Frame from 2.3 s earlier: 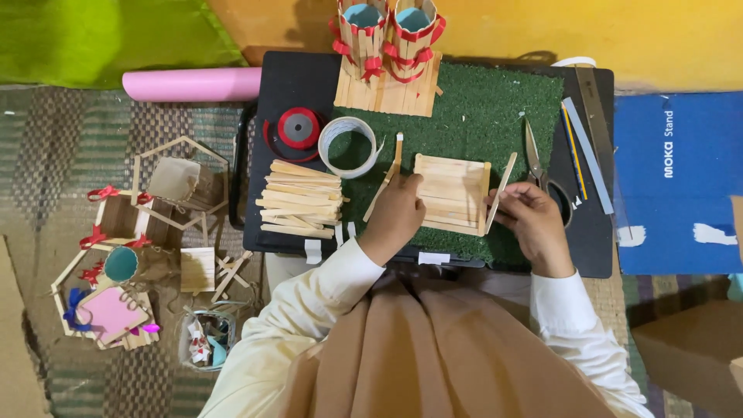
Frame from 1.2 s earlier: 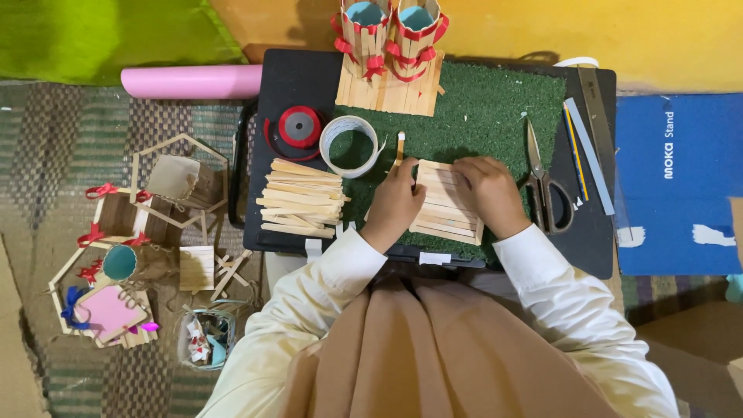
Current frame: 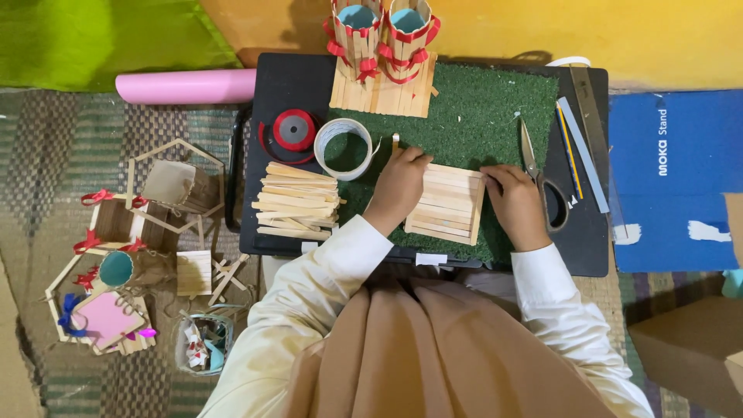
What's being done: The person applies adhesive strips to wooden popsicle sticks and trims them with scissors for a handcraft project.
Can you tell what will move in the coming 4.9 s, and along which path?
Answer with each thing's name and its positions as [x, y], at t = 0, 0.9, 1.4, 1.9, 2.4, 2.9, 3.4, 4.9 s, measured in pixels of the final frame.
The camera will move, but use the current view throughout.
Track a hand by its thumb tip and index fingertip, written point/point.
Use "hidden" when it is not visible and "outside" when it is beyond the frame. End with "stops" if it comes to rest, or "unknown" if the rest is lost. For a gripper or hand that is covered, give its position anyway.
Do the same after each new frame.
wooden popsicle stick with taped ends: [396, 146] [396, 146] [400, 144] [404, 142] [457, 190] [472, 196] [470, 201] [463, 200]
left hand: [426, 167]/[432, 160] [429, 175]/[428, 167] [397, 163]/[397, 134] [404, 153]/[403, 142] [451, 201]/[462, 179] [460, 211]/[472, 206] [459, 211]/[466, 212] [458, 212]/[462, 198]
right hand: [487, 180]/[483, 170] [502, 181]/[488, 174] [507, 177]/[495, 169] [499, 174]/[485, 167] [475, 185]/[471, 179] [485, 195]/[479, 193] [473, 199]/[470, 196] [475, 193]/[471, 188]

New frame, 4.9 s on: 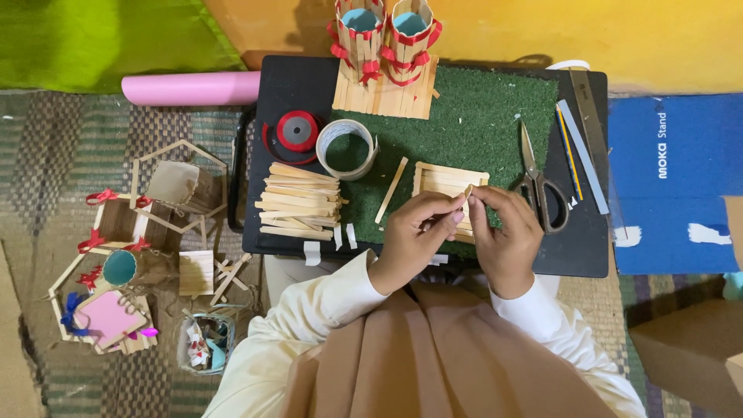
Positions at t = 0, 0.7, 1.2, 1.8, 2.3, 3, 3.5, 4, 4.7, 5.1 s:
wooden popsicle stick with taped ends: [463, 200] [463, 200] [464, 202] [464, 206] [442, 215] [420, 177] [431, 175] [409, 200] [420, 198] [433, 203]
left hand: [459, 213]/[463, 199] [456, 211]/[462, 196] [457, 214]/[463, 195] [455, 217]/[466, 200] [442, 203]/[449, 193] [428, 187]/[419, 147] [436, 193]/[374, 145] [440, 201]/[447, 196] [446, 206]/[450, 197] [453, 208]/[456, 203]
right hand: [476, 194]/[472, 189] [475, 195]/[470, 189] [479, 196]/[475, 196] [478, 198]/[476, 202] [506, 193]/[506, 195] [595, 187]/[602, 185] [457, 204]/[449, 205] [456, 205]/[455, 201] [460, 207]/[456, 201] [461, 209]/[458, 207]

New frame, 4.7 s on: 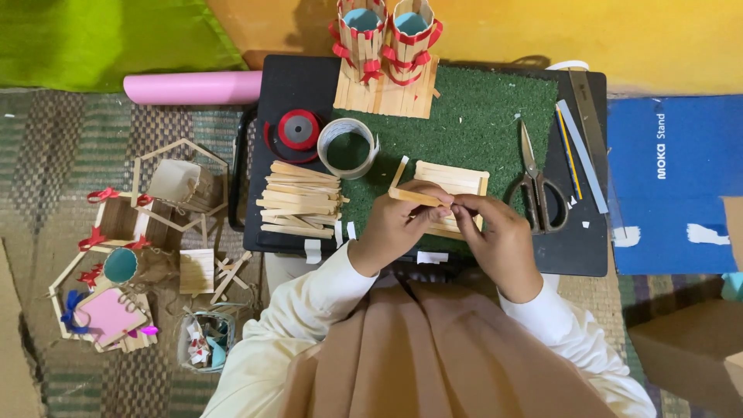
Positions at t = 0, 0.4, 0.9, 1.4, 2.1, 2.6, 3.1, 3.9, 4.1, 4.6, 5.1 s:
wooden popsicle stick with taped ends: [420, 199] [433, 203] [418, 193] [436, 203] [429, 193] [426, 189] [423, 186] [432, 194] [433, 194] [434, 197] [431, 202]
right hand: [459, 207]/[456, 201] [461, 209]/[458, 208] [461, 209]/[453, 203] [458, 218]/[459, 216] stops

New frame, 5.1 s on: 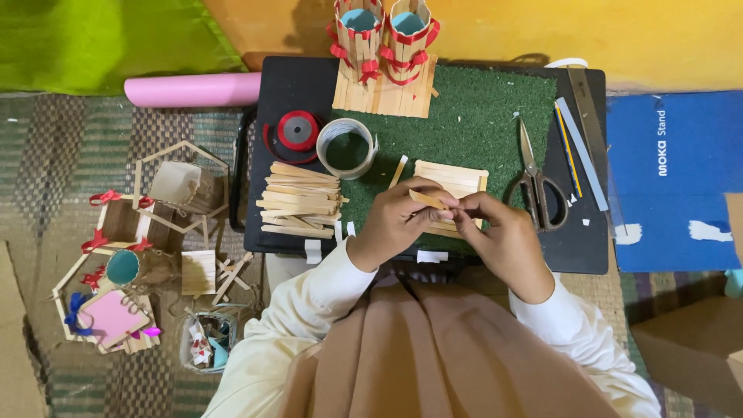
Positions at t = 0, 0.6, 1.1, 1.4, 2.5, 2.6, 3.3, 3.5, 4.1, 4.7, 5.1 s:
square popsicle stick panel: [448, 200] [448, 200] [448, 200] [448, 200] [448, 200] [448, 200] [449, 202] [446, 188] [450, 173] stops
wooden popsicle stick: [452, 168] [452, 168] [452, 168] [452, 168] [452, 168] [452, 168] [453, 169] [450, 157] [453, 142] stops
wooden popsicle stick with taped ends: [431, 201] [429, 210] [439, 220] [428, 221] [465, 202] [468, 204] [569, 169] [574, 173] [491, 189] [443, 203] [442, 206]
left hand: [450, 210]/[456, 201] [453, 215]/[459, 200] [451, 211]/[466, 200] [455, 218]/[464, 203] [464, 209]/[464, 226] [469, 213]/[472, 227] [450, 239]/[448, 230] [443, 224]/[444, 219] [411, 179]/[416, 171] [411, 201]/[420, 199] [403, 199]/[413, 198]
right hand: [459, 216]/[457, 212] [463, 213]/[460, 210] [458, 215]/[458, 210] [470, 217]/[466, 215] [490, 199]/[486, 184] [470, 205]/[467, 192] [575, 169]/[581, 166] [579, 175]/[586, 171] [495, 190]/[494, 187] [452, 210]/[451, 204] [454, 210]/[451, 207]

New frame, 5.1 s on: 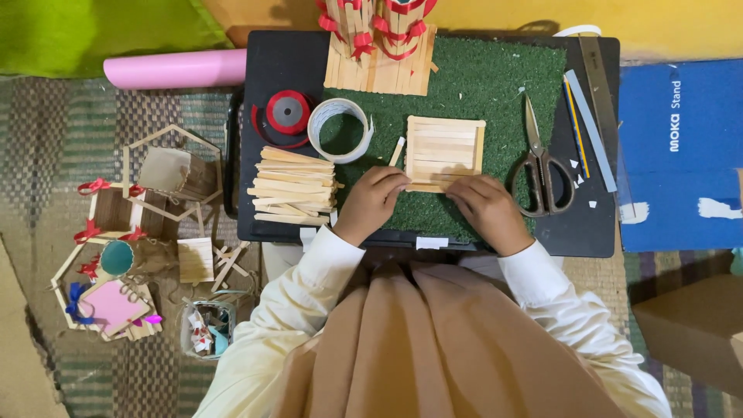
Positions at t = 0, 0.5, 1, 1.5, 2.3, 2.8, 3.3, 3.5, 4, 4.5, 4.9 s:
left hand: [399, 182]/[409, 181] [408, 187]/[414, 188] [410, 186]/[415, 187] [407, 186]/[413, 189] [367, 184]/[374, 179] [381, 179]/[378, 161] [336, 218]/[349, 224] [339, 211]/[344, 212] [332, 215]/[329, 215] [333, 215]/[328, 217] [331, 214]/[332, 211]
right hand: [453, 192]/[450, 189] [466, 186]/[460, 183] [480, 195]/[478, 191] [479, 197]/[476, 194] [468, 196]/[468, 187] [494, 195]/[497, 175] [509, 197]/[500, 186] [422, 230]/[415, 222] [357, 222]/[354, 222] [348, 221]/[353, 219] [351, 221]/[351, 220]

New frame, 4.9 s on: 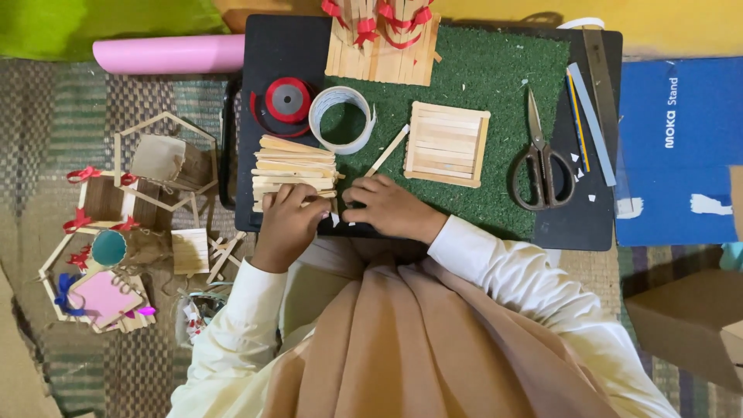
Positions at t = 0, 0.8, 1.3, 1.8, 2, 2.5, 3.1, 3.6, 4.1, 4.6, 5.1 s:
white adhesive strip: [352, 222] [352, 222] [348, 214] [399, 174] [417, 164] [443, 181] [454, 191] [458, 211] [468, 211] [468, 206] [471, 201]
left hand: [327, 211]/[328, 207] [321, 209]/[330, 215] [311, 211]/[334, 214] [316, 209]/[335, 215] [325, 206]/[348, 202] [439, 189]/[435, 174] [439, 196]/[456, 199] [448, 219]/[452, 231] [442, 222]/[452, 224] [445, 210]/[449, 200] [450, 208]/[446, 220]
right hand: [348, 218]/[349, 217] [352, 213]/[352, 215] [356, 213]/[349, 216] [406, 176]/[401, 172] [425, 174]/[428, 145] [449, 186]/[458, 151] [455, 183]/[478, 132] [477, 206]/[457, 207] [472, 192]/[473, 204] [472, 192]/[474, 200] [476, 184]/[475, 196]

